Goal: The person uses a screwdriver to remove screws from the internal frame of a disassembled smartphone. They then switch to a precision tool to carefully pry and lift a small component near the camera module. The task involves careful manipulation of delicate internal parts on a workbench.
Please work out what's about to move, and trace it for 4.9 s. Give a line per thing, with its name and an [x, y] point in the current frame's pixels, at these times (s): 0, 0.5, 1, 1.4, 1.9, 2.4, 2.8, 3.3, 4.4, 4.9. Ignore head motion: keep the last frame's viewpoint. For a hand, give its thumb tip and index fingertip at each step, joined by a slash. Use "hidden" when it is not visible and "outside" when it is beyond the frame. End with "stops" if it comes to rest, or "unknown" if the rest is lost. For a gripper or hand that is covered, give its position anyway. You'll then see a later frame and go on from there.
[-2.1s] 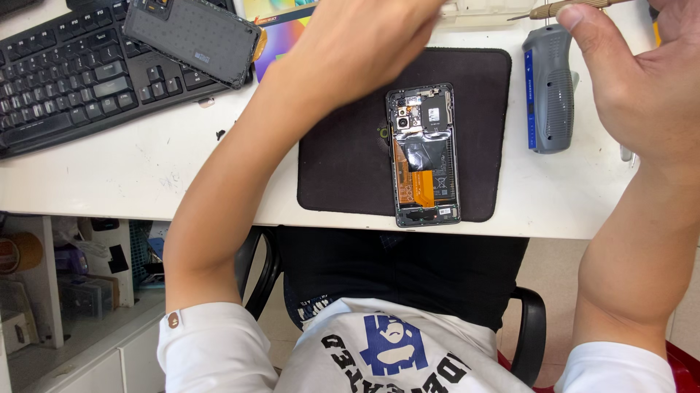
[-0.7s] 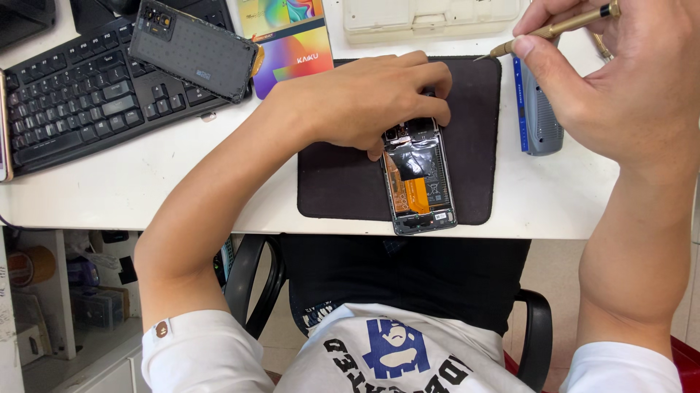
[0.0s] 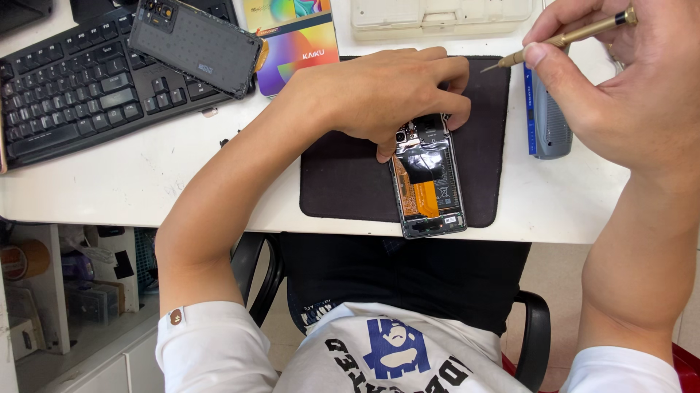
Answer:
opened smartphone with exposed internals: [425, 169] [431, 168] [429, 170] [423, 175] [422, 178] stops
gold precision screwdriver with black collar: [563, 40] [562, 40] [581, 72] [495, 130] [458, 151] [456, 139] [460, 131] [455, 124] [448, 122] [466, 124]
left hand: [380, 157]/[446, 127] [387, 153]/[447, 122] [379, 158]/[458, 102] [379, 169]/[439, 77] [383, 176]/[437, 58] [385, 175]/[432, 56] [381, 175]/[431, 62] [381, 175]/[429, 59] [382, 175]/[432, 78] [379, 175]/[432, 82]
right hand: [565, 43]/outside [564, 45]/outside [561, 66]/outside [474, 133]/[467, 114] [421, 148]/[443, 123] [430, 131]/[443, 123] [430, 126]/[437, 110] [418, 135]/[436, 121] [420, 129]/[439, 141] [447, 135]/[450, 119]

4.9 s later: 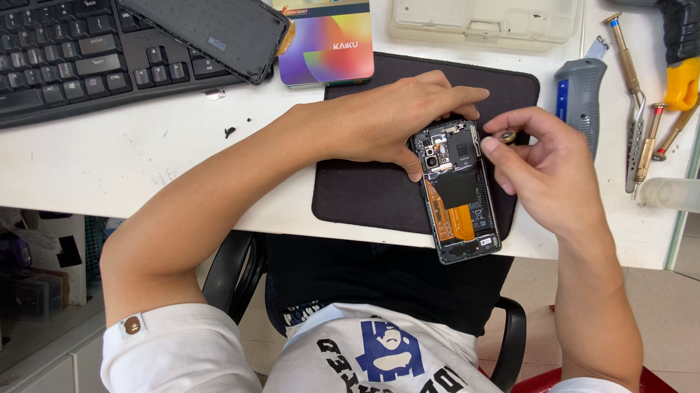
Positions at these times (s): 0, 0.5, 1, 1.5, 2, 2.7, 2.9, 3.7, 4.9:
opened smartphone with exposed internals: [457, 192] [458, 193] [460, 193] [472, 179] [486, 169] [480, 159] [479, 160] [480, 153] [484, 156]
gold precision screwdriver with black collar: [505, 138] [565, 166] [556, 158] [571, 177] [556, 194] [496, 215] [497, 217] hidden hidden
left hand: [410, 178]/[488, 92] [412, 176]/[491, 88] [405, 183]/[492, 110] [420, 152]/[480, 109] [436, 247]/[488, 159] [445, 238]/[484, 164] [445, 239]/[482, 164] [447, 228]/[488, 157] [441, 230]/[492, 160]
right hand: [485, 146]/[488, 130] [575, 130]/[549, 124] [619, 123]/[587, 135] [551, 169]/[619, 130] [532, 189]/[591, 158] [472, 221]/[518, 189] [473, 222]/[518, 194] [451, 233]/[451, 199] [475, 232]/[446, 174]

